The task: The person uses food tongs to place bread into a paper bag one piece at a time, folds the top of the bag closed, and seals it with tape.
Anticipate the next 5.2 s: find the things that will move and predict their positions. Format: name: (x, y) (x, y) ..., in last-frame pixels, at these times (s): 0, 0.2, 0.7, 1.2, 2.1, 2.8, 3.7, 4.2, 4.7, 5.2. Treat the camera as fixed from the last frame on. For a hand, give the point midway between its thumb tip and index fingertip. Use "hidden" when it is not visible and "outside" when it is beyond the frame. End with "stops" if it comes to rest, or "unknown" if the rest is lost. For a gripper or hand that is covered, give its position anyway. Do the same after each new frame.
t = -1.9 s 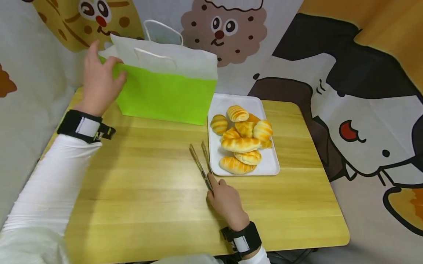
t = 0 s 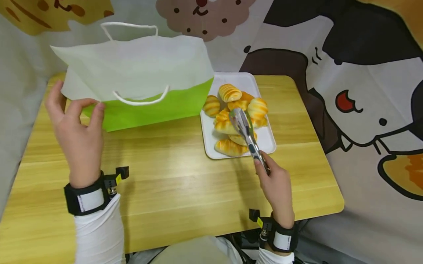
metal food tongs: (250, 139) (260, 143) (272, 147) (266, 144) (257, 142) (252, 143) (261, 138) (276, 127) (274, 107) (241, 93)
long spiral bread roll: (229, 127) (229, 127) (229, 127) (229, 127) (229, 127) (232, 128) (238, 117) (253, 95) (249, 70) (209, 58)
left hand: (99, 104) (98, 104) (97, 106) (98, 108) (98, 109) (98, 109) (100, 109) (103, 112) (103, 114) (106, 116)
right hand: (260, 156) (270, 158) (279, 163) (275, 161) (263, 159) (259, 158) (267, 159) (279, 146) (278, 128) (248, 117)

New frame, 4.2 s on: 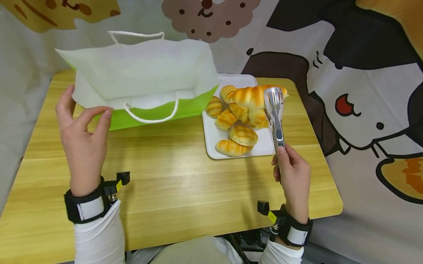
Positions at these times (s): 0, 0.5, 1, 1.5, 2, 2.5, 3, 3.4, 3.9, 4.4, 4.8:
metal food tongs: (278, 128) (276, 109) (244, 94) (198, 89) (190, 93) (183, 92) (177, 96) (189, 91) (200, 91) (220, 93) (250, 97)
long spiral bread roll: (256, 97) (253, 72) (215, 59) (168, 70) (163, 79) (162, 87) (159, 96) (165, 103) stops
left hand: (110, 110) (110, 112) (112, 114) (112, 117) stops
right hand: (280, 148) (279, 130) (251, 119) (213, 113) (205, 112) (206, 114) (200, 114) (212, 111) (218, 112) (237, 112) (259, 118)

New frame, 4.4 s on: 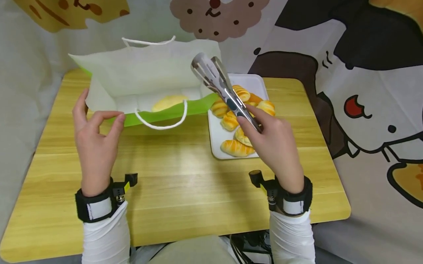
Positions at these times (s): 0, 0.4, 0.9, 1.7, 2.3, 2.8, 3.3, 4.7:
metal food tongs: (226, 93) (256, 97) (266, 109) (283, 131) (278, 143) (274, 148) (272, 144) (272, 139)
right hand: (243, 113) (266, 119) (272, 128) (288, 145) (281, 155) (278, 159) (276, 154) (277, 151)

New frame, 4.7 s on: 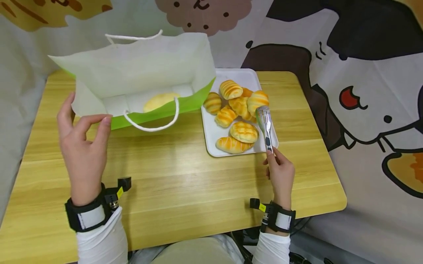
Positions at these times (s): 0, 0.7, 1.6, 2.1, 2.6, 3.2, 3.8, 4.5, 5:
metal food tongs: (267, 135) (272, 134) (273, 128) (275, 122) (274, 116) (264, 108) (228, 101) (216, 97) (206, 92)
plump striped bread roll: (258, 103) (261, 101) (263, 93) (264, 80) (261, 66) (242, 53) (191, 58) (171, 72) (170, 81)
left hand: (108, 118) (108, 119) (108, 123) (108, 123) (108, 125) (107, 124) (108, 125) stops
right hand: (272, 148) (277, 148) (278, 144) (278, 141) (279, 136) (271, 129) (247, 124) (237, 112) (231, 110)

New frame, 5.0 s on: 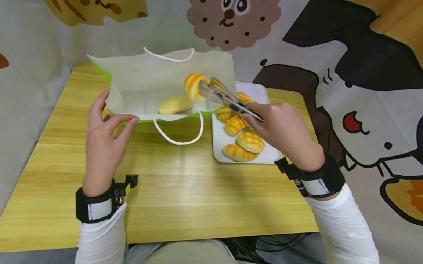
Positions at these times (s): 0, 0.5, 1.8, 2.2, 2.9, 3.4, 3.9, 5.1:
metal food tongs: (229, 99) (217, 97) (218, 96) (227, 97) (251, 102) (267, 110) (286, 127) (281, 158)
plump striped bread roll: (196, 86) (192, 91) (179, 101) stops
right hand: (250, 117) (239, 113) (239, 113) (246, 113) (265, 119) (279, 129) (293, 143) (290, 173)

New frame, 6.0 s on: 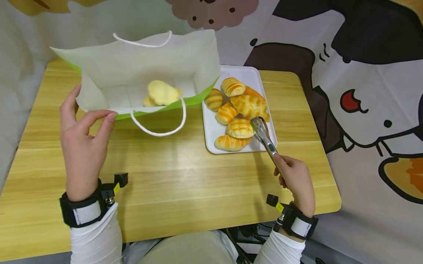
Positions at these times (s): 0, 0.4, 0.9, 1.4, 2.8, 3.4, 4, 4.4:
metal food tongs: (267, 142) (263, 144) (262, 142) (266, 144) (284, 131) (286, 110) (253, 98) (225, 93)
round crosshatched bun: (241, 129) (241, 129) (239, 127) (243, 129) (259, 109) (257, 78) (217, 68) (190, 70)
right hand: (276, 159) (273, 160) (269, 158) (274, 160) (292, 151) (292, 134) (268, 122) (244, 118)

